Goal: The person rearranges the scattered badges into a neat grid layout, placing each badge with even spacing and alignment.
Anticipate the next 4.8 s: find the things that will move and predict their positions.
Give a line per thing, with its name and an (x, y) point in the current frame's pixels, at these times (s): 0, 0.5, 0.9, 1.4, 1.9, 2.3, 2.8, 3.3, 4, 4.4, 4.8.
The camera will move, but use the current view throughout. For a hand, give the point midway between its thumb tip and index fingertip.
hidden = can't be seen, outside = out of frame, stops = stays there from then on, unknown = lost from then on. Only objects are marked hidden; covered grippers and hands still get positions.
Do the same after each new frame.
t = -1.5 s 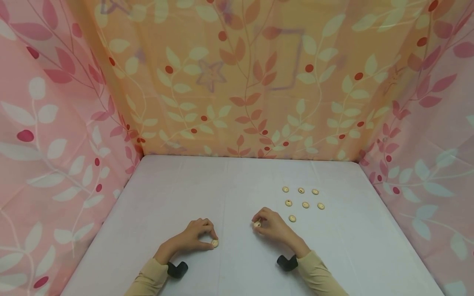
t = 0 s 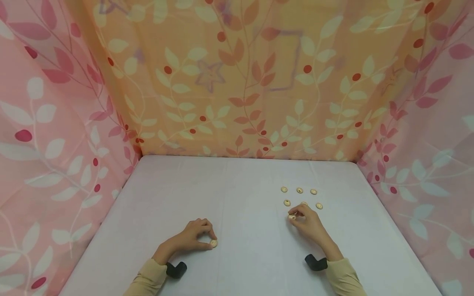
small round gold badge: (293, 217) (310, 216) (320, 218) (325, 219) stops
small round gold badge: (213, 243) (214, 243) (213, 244) (214, 243) (214, 243) (214, 243) (225, 238) (241, 234) (264, 228) (278, 223) (289, 220)
left hand: (212, 246) (212, 246) (212, 246) (212, 245) (213, 245) (213, 245) (224, 241) (240, 237) (263, 230) (277, 226) (289, 223)
right hand: (290, 219) (307, 218) (318, 219) (323, 219) (325, 220) stops

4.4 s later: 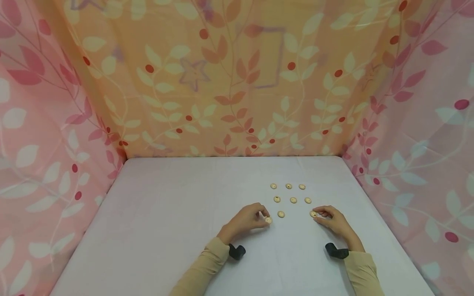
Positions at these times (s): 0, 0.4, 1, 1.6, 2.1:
small round gold badge: (268, 220) (279, 216) (291, 216) (299, 216) (299, 216)
left hand: (268, 224) (279, 219) (292, 217) (300, 216) (300, 217)

